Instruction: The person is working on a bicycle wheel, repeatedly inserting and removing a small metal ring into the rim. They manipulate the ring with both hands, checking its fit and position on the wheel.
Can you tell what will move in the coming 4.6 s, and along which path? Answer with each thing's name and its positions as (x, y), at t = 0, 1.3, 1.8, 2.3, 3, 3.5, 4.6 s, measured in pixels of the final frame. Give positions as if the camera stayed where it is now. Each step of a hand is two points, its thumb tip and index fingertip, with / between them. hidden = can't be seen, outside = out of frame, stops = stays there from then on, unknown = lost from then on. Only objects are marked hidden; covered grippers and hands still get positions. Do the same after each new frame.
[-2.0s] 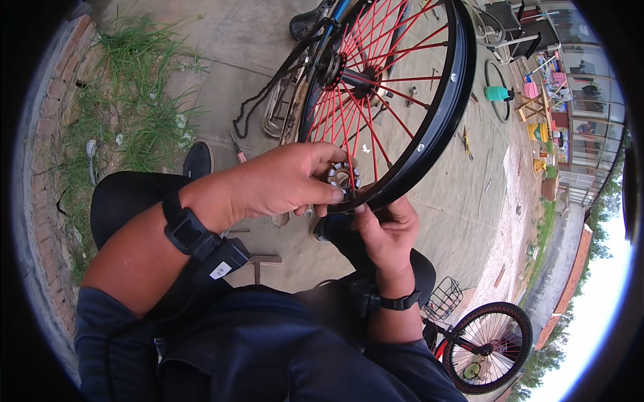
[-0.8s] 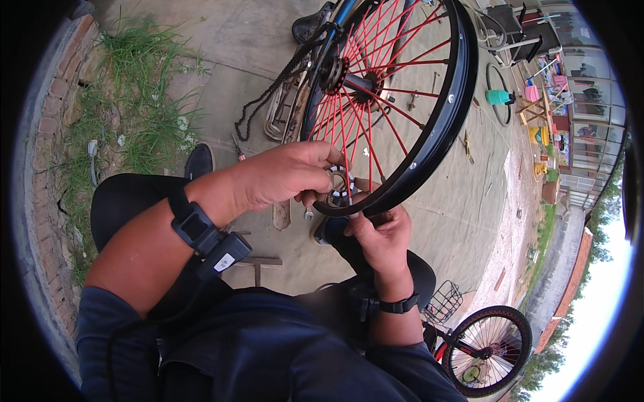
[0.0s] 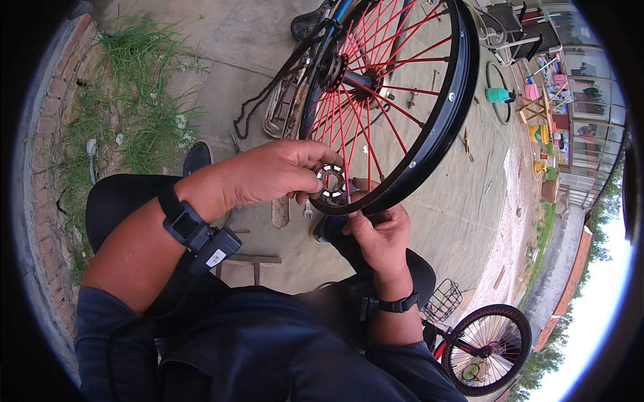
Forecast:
round metal spoke wrench: (331, 181) (347, 186) stops
left hand: (321, 187)/(345, 173) (338, 198)/(349, 173) (333, 198)/(341, 176) (333, 197)/(340, 176) (335, 196)/(343, 175) (336, 198)/(345, 177) (336, 187)/(348, 189)

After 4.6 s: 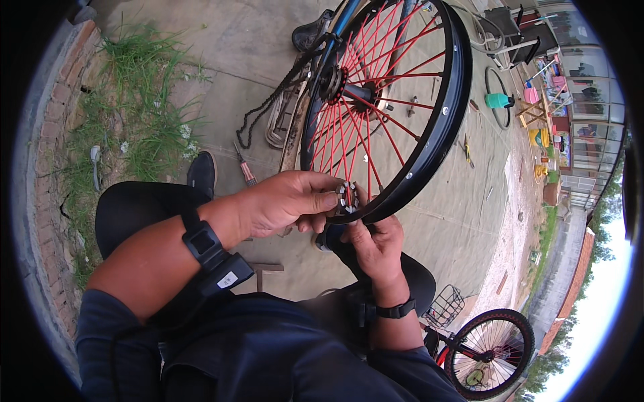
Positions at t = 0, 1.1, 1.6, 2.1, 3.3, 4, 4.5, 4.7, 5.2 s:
left hand: (338, 197)/(349, 198) (353, 195)/(350, 193) (341, 193)/(347, 207) (363, 194)/(347, 205) (337, 197)/(335, 199) (353, 196)/(339, 193) (350, 194)/(335, 186) (345, 189)/(339, 188) (336, 192)/(350, 190)
right hand: (345, 220)/(347, 196) (336, 219)/(348, 202) (337, 219)/(345, 201) (340, 217)/(349, 197) (339, 218)/(345, 202) (339, 217)/(352, 199) (332, 217)/(346, 202) (335, 218)/(348, 202) (340, 218)/(351, 199)

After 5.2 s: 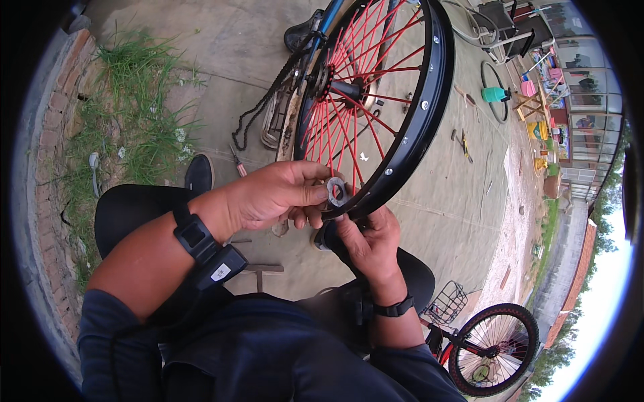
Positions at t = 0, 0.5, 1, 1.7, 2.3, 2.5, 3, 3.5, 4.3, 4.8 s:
round metal spoke wrench: (336, 191) (339, 191) (341, 192) (337, 192) (319, 161) (312, 152) (309, 147) (306, 141) (296, 142) (284, 75)
left hand: (328, 190)/(344, 187) (345, 188)/(335, 186) (343, 192)/(338, 193) (332, 188)/(337, 192) (319, 161)/(317, 167) (311, 153)/(309, 158) unknown
right hand: (334, 215)/(344, 196) (331, 217)/(331, 203) (332, 216)/(337, 199) (332, 216)/(340, 199) (335, 215)/(345, 204) (337, 213)/(350, 205) (337, 210)/(350, 207) (337, 211)/(349, 207) (338, 212)/(349, 203) (337, 211)/(358, 212)

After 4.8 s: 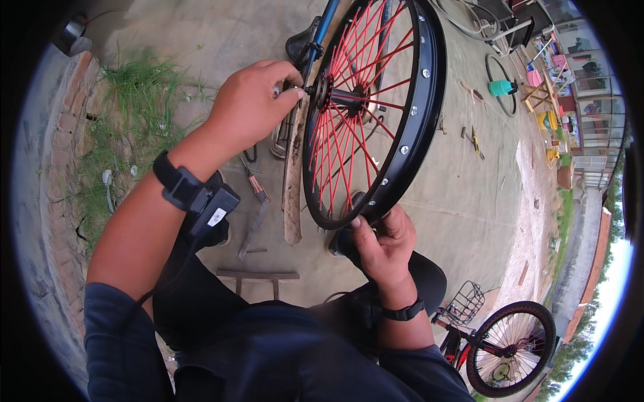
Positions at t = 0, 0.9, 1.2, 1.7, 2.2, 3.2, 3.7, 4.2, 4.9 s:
round metal spoke wrench: (285, 88) hidden hidden hidden hidden hidden hidden (249, 73) hidden
left hand: (299, 93)/(291, 87) (306, 94)/(305, 88) (305, 95)/(302, 88) (302, 96)/(303, 88) (303, 94)/(304, 86) (304, 92)/(305, 85) (294, 69)/(290, 57) (266, 78)/(264, 71) (302, 95)/(304, 85)

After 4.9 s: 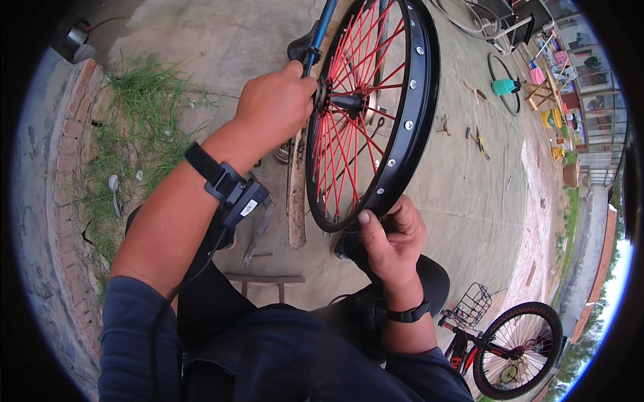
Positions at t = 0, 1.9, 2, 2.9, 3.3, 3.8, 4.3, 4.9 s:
left hand: (303, 101)/(304, 91) (274, 73)/(266, 68) (275, 73)/(267, 69) (293, 98)/(290, 87) (303, 105)/(304, 93) (303, 98)/(302, 92) (301, 96)/(302, 88) (271, 83)/(267, 72)
right hand: (352, 215)/(376, 216) (340, 227)/(345, 218) (340, 228)/(345, 218) (343, 226)/(353, 223) (342, 227)/(355, 225) (342, 228)/(362, 233) (340, 230)/(345, 223) (343, 228)/(347, 220)

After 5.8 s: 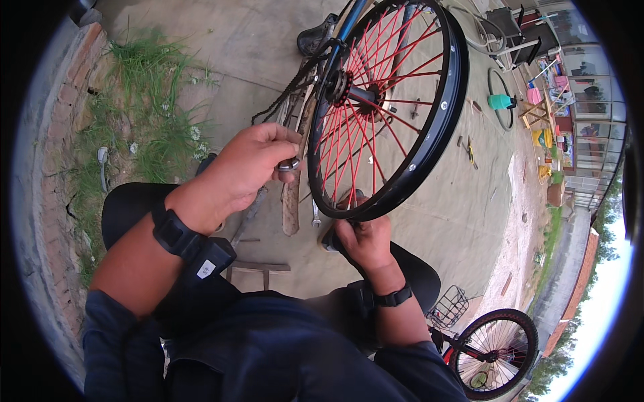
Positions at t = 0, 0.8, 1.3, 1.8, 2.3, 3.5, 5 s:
round metal spoke wrench: (289, 163) (295, 147) (303, 151) (310, 171) (335, 182) (325, 187) (328, 194)
left hand: (295, 146)/(301, 142) (295, 151)/(307, 136) (304, 154)/(304, 137) (313, 179)/(320, 149) (328, 187)/(349, 160) (322, 185)/(329, 169) (317, 206)/(336, 175)
right hand: (342, 216)/(342, 209) (333, 217)/(337, 209) (345, 218)/(349, 209) (335, 220)/(338, 211) (322, 208)/(329, 195) (349, 224)/(352, 211) (343, 221)/(345, 213)

